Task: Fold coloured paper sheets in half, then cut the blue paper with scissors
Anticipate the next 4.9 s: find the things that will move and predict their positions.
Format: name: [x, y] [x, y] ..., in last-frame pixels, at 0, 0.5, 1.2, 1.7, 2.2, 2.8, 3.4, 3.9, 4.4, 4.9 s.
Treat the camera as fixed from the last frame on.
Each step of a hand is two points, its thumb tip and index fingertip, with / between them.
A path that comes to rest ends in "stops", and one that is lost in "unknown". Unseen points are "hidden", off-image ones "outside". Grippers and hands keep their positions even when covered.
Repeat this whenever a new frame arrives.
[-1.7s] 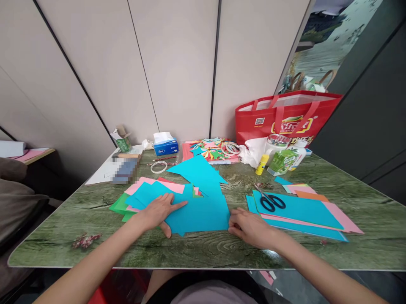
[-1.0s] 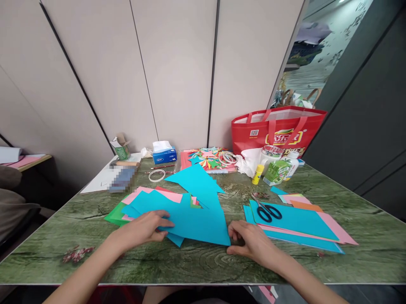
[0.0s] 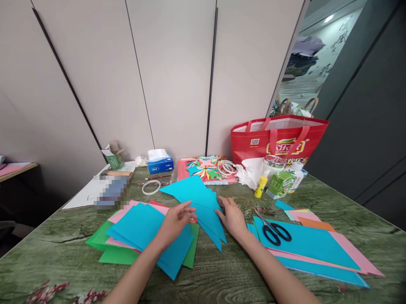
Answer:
blue paper sheet with diagonal crease: [192, 191] [194, 186] [180, 208] [193, 217] [192, 211] [202, 190] [199, 193] [195, 204] [196, 211] [196, 213]
left hand: [195, 213]/[195, 202] [187, 207]/[189, 204] [166, 196]/[168, 191] [174, 213]/[177, 200] [174, 214]/[177, 202] [164, 201]/[172, 182] [176, 201]/[170, 204] [175, 199]/[175, 196] [177, 201]/[175, 193] [174, 199]/[171, 196]
right hand: [220, 210]/[217, 199] [219, 206]/[218, 206] [211, 219]/[206, 215] [216, 212]/[211, 208] [216, 229]/[208, 215] [222, 204]/[221, 207] [221, 205]/[219, 204] [215, 212]/[225, 184] [222, 205]/[224, 194] [221, 206]/[224, 195]

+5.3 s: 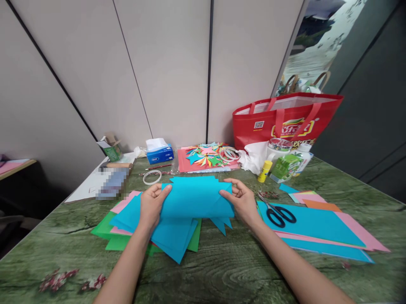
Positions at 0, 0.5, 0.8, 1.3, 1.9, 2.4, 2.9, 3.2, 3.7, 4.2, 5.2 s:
left hand: [173, 187]/[167, 193] [173, 187]/[168, 192] [175, 190]/[168, 177] [175, 190]/[170, 179] [175, 189]/[170, 183] [175, 189]/[169, 183] [174, 190]/[169, 186] [174, 190]/[170, 186] [175, 189]/[170, 185] [174, 189]/[169, 185] [175, 190]/[172, 190]

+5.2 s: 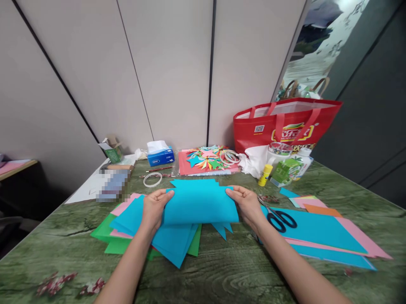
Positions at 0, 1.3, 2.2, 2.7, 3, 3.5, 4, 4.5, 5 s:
blue paper sheet with diagonal crease: [199, 205] [198, 238] [201, 241] [200, 247] [198, 250] [194, 254] [201, 248] [206, 247] [199, 251]
left hand: [176, 193]/[173, 192] [170, 224]/[169, 222] [186, 230]/[202, 225] [190, 241]/[199, 226] [195, 251]/[197, 225] [195, 266]/[197, 224] [196, 263]/[196, 223] [208, 262]/[196, 224] [179, 276]/[194, 235]
right hand: [228, 191]/[228, 189] [222, 217]/[221, 216] [216, 224]/[213, 219] [205, 242]/[202, 233] [199, 245]/[202, 242] [199, 258]/[200, 261] [224, 256]/[227, 263] [230, 254]/[230, 256] [231, 255]/[232, 258]

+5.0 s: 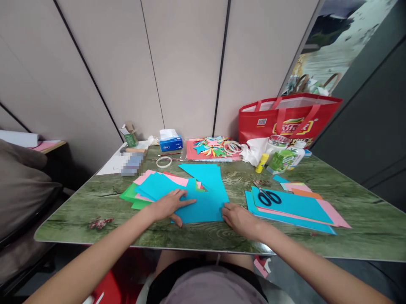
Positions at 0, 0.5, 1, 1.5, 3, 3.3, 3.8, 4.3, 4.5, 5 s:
blue paper sheet with diagonal crease: [200, 208] [200, 207] [196, 199] [170, 185] [176, 180] stops
blue paper sheet with diagonal crease: [207, 176] [207, 176] [207, 176] [207, 176] [180, 185] [188, 188] [196, 184] [191, 168] [196, 181] [199, 176]
left hand: [184, 226]/[197, 202] [177, 232]/[194, 203] [169, 212]/[190, 203] [140, 191]/[158, 184] [174, 172]/[176, 165] [177, 179]/[179, 166] [181, 172]/[183, 169] [178, 172]/[178, 169] [182, 176]/[183, 173] [173, 170]/[182, 164]
right hand: [224, 216]/[224, 220] [229, 218]/[231, 222] [228, 217]/[225, 220] [216, 192]/[218, 180] [203, 194]/[199, 178] [207, 183]/[202, 183] [213, 173]/[211, 180] [223, 172]/[221, 161] [218, 182]/[215, 173] [219, 174]/[223, 171]

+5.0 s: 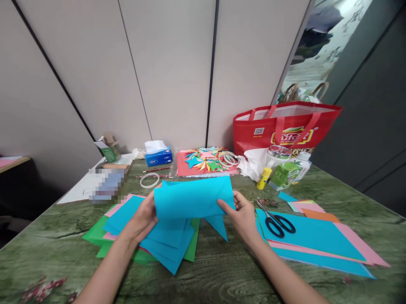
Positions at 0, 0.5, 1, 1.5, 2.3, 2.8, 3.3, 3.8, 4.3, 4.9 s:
blue paper sheet with diagonal crease: [193, 198] [193, 210] [192, 212] [192, 213] [192, 212] [192, 212] [193, 213] [191, 212] [193, 217] [197, 243]
left hand: [156, 204]/[170, 189] [171, 202]/[171, 194] [163, 197]/[163, 193] [161, 197]/[162, 193] [162, 196]/[162, 193] [163, 197]/[162, 193] [163, 197]/[162, 194] [162, 197]/[161, 194] [164, 200]/[162, 199] [164, 229]/[168, 225]
right hand: [219, 202]/[222, 195] [221, 200]/[221, 197] [220, 202]/[220, 193] [219, 203]/[220, 194] [224, 198]/[224, 193] [224, 198]/[224, 197] [223, 198]/[223, 197] [223, 198]/[223, 197] [221, 201]/[221, 201] [226, 222]/[224, 223]

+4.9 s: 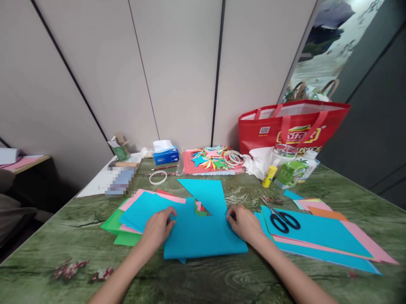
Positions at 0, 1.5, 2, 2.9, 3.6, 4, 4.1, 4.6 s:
left hand: [172, 221]/[176, 217] [198, 245]/[198, 223] [200, 261]/[197, 221] [206, 264]/[198, 223] [173, 271]/[198, 233] [179, 281]/[196, 242] [186, 272]/[199, 245] [173, 246]/[188, 240]
right hand: [231, 217]/[229, 217] [212, 239]/[209, 242] [211, 255]/[207, 262] [239, 257]/[237, 260] [251, 260]/[245, 265] [257, 262]/[256, 269] [256, 262]/[255, 269] [256, 251]/[250, 260]

